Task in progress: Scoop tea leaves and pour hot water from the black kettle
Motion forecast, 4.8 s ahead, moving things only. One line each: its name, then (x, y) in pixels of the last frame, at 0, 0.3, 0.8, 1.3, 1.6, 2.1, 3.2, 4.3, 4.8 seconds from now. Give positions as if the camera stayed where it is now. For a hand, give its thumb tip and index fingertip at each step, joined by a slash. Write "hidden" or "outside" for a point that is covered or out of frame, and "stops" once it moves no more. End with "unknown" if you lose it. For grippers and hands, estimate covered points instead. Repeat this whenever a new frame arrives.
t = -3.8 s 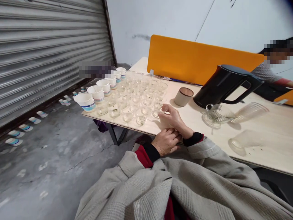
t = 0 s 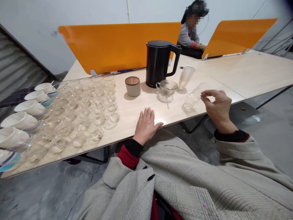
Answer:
clear plastic cup: (196, 96) (179, 98) (141, 106) (138, 106) stops
beige tea canister: (133, 87) (133, 87) (133, 87) (133, 87) (133, 87) (133, 87) (134, 88) (144, 120) (142, 119)
round wooden lid: (132, 81) (132, 81) (132, 81) (132, 81) (132, 81) (132, 81) (133, 81) (144, 115) (143, 113)
left hand: (161, 122)/(153, 111) (156, 122)/(149, 113) (147, 123)/(140, 116) (146, 124)/(140, 116) (147, 123)/(140, 116) (147, 123)/(141, 116) (147, 122)/(141, 116) (152, 127)/(136, 110) (151, 125)/(137, 111)
right hand: (203, 96)/(201, 94) (186, 97)/(184, 96) (143, 104)/(140, 107) (142, 107)/(136, 104) (171, 92)/(173, 85) (170, 88)/(174, 83) (130, 87)/(131, 77) (142, 126)/(138, 106) (138, 120)/(137, 105)

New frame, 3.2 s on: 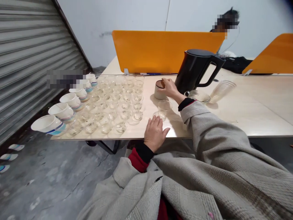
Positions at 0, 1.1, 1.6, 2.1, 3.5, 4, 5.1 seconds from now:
beige tea canister: (161, 91) (167, 124) (165, 124) (168, 124) stops
round wooden lid: (161, 84) (171, 120) (171, 118) (188, 119) stops
long golden spoon: (196, 108) (196, 108) (196, 108) (196, 108) (205, 111) (184, 116) (189, 105)
left hand: (168, 128)/(163, 120) (174, 134)/(162, 113) (173, 132)/(161, 114) (173, 133)/(160, 115) stops
right hand: (158, 90)/(160, 80) (165, 130)/(166, 110) (165, 124)/(165, 109) (182, 120)/(186, 111) (214, 111)/(211, 111) (188, 120)/(183, 124) (198, 93)/(195, 101)

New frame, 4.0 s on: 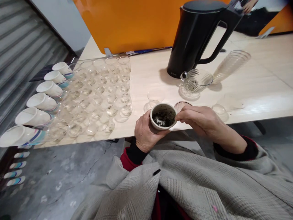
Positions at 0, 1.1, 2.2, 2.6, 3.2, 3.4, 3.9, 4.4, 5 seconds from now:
long golden spoon: (176, 114) (184, 97) (189, 94) (172, 96) (177, 89) (194, 82) (216, 78) (208, 85) (205, 86)
right hand: (182, 118)/(175, 123) (196, 80)/(192, 90) (214, 82)/(207, 90) (180, 97)/(174, 98) (194, 87)/(188, 90) (214, 77)/(207, 82) (226, 74)/(222, 77) (210, 87)/(220, 77) (178, 111)/(179, 97)

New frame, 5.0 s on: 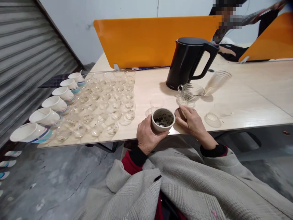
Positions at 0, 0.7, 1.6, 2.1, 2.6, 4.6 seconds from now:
clear plastic cup: (156, 104) (156, 104) (156, 104) (156, 104) (156, 104) (159, 110)
beige tea canister: (163, 121) (158, 124) (176, 95) (157, 87) hidden (155, 88)
round wooden lid: (181, 114) (159, 118) (184, 88) (156, 80) hidden (156, 81)
left hand: (168, 132)/(154, 114) (167, 127)/(154, 114) (172, 137)/(158, 116) (171, 138)/(161, 121) (155, 122)/(152, 110) (158, 120)/(158, 111)
right hand: (176, 117)/(177, 106) (155, 125)/(151, 110) (173, 96)/(175, 74) (150, 85)/(151, 78) unknown

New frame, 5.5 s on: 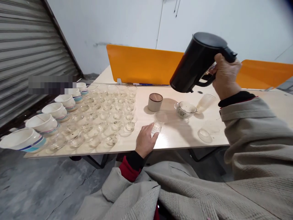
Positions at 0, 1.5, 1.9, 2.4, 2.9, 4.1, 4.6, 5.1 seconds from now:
black electric kettle: (195, 63) (203, 100) (205, 128) (200, 123) (198, 121) (206, 66) (184, 78) (173, 84)
right hand: (218, 49)/(225, 57) (237, 64)/(251, 71) (202, 102)/(218, 99) (186, 101)/(201, 97) (183, 100)/(196, 95) (248, 46)/(258, 47) unknown

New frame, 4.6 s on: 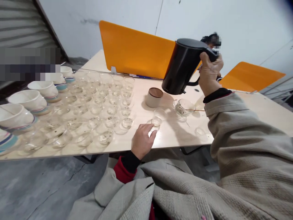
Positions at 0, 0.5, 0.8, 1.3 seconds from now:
black electric kettle: (189, 74) (175, 79) (177, 80) (178, 79)

